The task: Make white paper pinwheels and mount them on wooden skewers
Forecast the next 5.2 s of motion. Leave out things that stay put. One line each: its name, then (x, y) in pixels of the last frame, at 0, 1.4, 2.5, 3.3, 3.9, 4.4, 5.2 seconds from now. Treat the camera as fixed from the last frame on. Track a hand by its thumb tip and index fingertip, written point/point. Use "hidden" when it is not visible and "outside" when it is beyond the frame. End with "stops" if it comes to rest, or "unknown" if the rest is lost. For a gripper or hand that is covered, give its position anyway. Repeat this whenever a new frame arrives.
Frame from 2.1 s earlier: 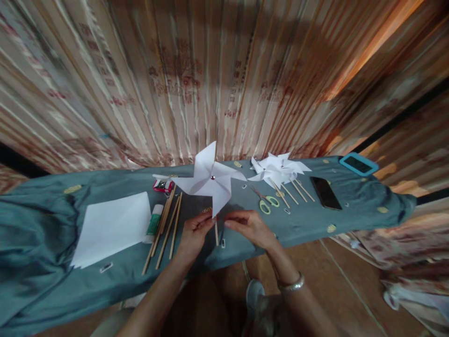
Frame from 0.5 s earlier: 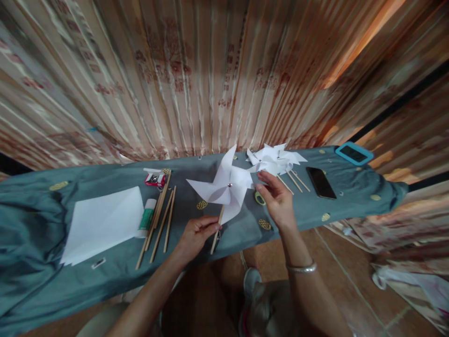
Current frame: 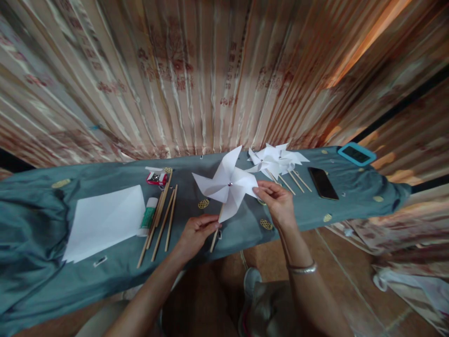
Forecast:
white paper pinwheel on a wooden skewer: (230, 184) (222, 177) (227, 179) (229, 180) (224, 178) (203, 165) (269, 159)
left hand: (223, 225)/(223, 221) (222, 216)/(220, 211) (225, 217)/(225, 218) (223, 220)/(223, 214) (224, 216)/(224, 213) (219, 205)/(216, 201) (216, 211)/(214, 203)
right hand: (253, 189)/(255, 185) (230, 204)/(230, 204) (224, 209)/(221, 217) (253, 192)/(252, 185) (223, 211)/(221, 210) (213, 222)/(216, 226) (272, 187)/(272, 190)

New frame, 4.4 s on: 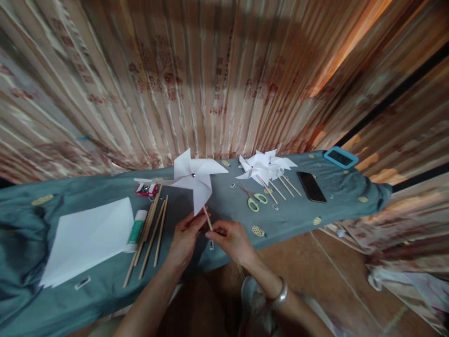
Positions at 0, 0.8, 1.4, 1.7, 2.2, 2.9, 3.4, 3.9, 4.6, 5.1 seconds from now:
white paper pinwheel on a wooden skewer: (193, 175) (259, 165) (259, 166) (258, 166) (253, 170) stops
square sheet of white paper: (90, 238) (90, 238) (90, 238) (90, 238) (90, 238) (90, 238) (90, 238) (90, 238) (81, 237) (82, 241)
left hand: (209, 215)/(206, 210) (207, 221)/(205, 213) (207, 222)/(205, 215) (205, 224)/(204, 215) (192, 231)/(193, 220) (155, 237)/(164, 227) (117, 252)/(118, 234) (114, 254)/(121, 244) (96, 248)/(105, 247) (100, 249)/(109, 251)
right hand: (205, 232)/(207, 237) (263, 193)/(264, 196) (266, 191)/(269, 194) (265, 191)/(270, 192) (223, 207)/(223, 209) (181, 232)/(177, 221) (181, 231)/(178, 221) (180, 231)/(178, 221) (180, 231)/(177, 221) (167, 244)/(160, 240)

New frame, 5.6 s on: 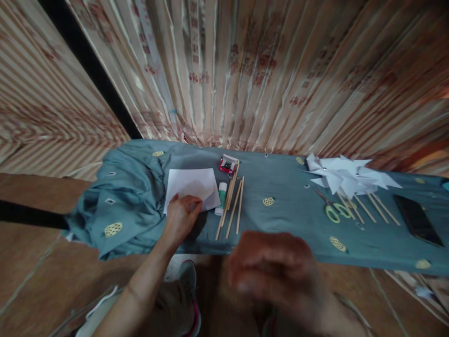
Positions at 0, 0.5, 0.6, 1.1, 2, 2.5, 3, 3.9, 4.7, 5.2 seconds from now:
square sheet of white paper: (192, 188) (189, 187) (189, 188) (189, 186) (278, 201) (294, 205) (298, 217) (288, 209) stops
left hand: (200, 202)/(203, 203) (197, 201)/(202, 201) (195, 201)/(200, 196) (193, 199)/(201, 194) (242, 203)/(249, 200) (269, 207)/(267, 209) (275, 215)/(269, 205) (266, 220)/(269, 209) (266, 219)/(269, 215) (277, 229)/(281, 217)
right hand: (240, 307)/(233, 305) (211, 197)/(211, 200) (210, 196)/(212, 198) (210, 195)/(212, 201) (299, 214)/(292, 211) (325, 223)/(320, 199) (315, 242)/(294, 226) (294, 205)/(292, 194) (279, 212)/(279, 198) (279, 212)/(279, 197)

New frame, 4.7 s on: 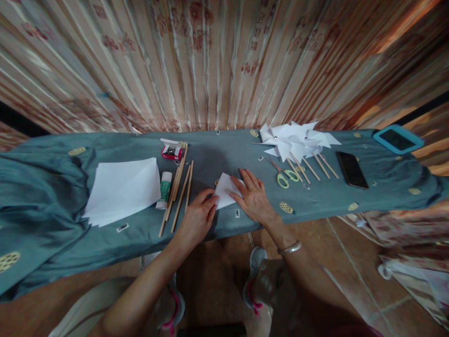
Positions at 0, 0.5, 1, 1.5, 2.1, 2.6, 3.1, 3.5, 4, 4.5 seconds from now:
left hand: (214, 204)/(220, 198) (226, 212)/(230, 198) (239, 232)/(239, 203) (237, 237)/(235, 210) (234, 237)/(235, 210) (234, 238)/(233, 210) (234, 239)/(233, 210) (235, 239)/(234, 209) (225, 236)/(230, 212) (225, 241)/(227, 214)
right hand: (231, 194)/(231, 178) (231, 193)/(232, 178) (233, 193)/(232, 178) (231, 193)/(232, 178) (231, 193)/(232, 178) (230, 206)/(226, 190) (230, 206)/(227, 191) (231, 205)/(226, 191) (230, 204)/(226, 190) (227, 201)/(227, 188)

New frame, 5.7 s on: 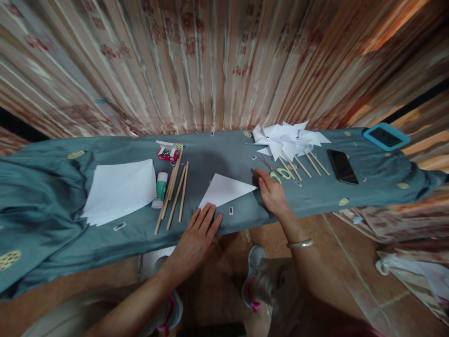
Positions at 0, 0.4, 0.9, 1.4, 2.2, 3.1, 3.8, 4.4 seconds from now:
square sheet of white paper: (224, 190) (227, 192) (237, 199) (234, 200) (222, 200) (217, 200) stops
left hand: (213, 238)/(222, 216) (212, 233)/(220, 212) (220, 221)/(222, 204) (221, 229)/(221, 204) (222, 241)/(227, 214) (215, 233)/(215, 208) (213, 232)/(214, 207) (212, 229)/(213, 204)
right hand: (259, 179)/(253, 170) (246, 186)/(245, 178) (259, 207)/(251, 187) (255, 211)/(249, 208) (226, 194)/(221, 194) (217, 193)/(213, 193) (216, 194)/(211, 191) (222, 204)/(213, 194)

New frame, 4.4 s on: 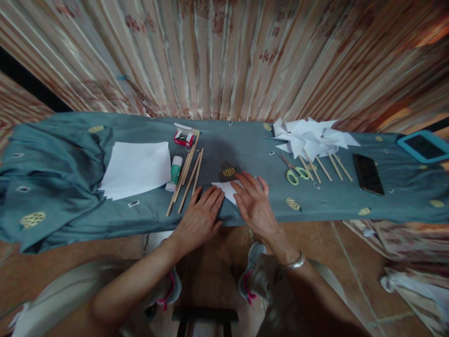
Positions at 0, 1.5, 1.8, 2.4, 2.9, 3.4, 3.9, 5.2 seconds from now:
left hand: (221, 219)/(224, 194) (220, 217)/(232, 198) (219, 218)/(233, 199) (219, 217)/(233, 199) (218, 214)/(233, 199) (218, 214)/(232, 199) (218, 214)/(232, 198) (231, 202)/(216, 167)
right hand: (235, 195)/(227, 184) (243, 212)/(236, 201) (243, 214)/(236, 203) (237, 220)/(235, 204) (239, 208)/(245, 187) (237, 212)/(242, 191) (234, 220)/(234, 198) (252, 185)/(248, 176)

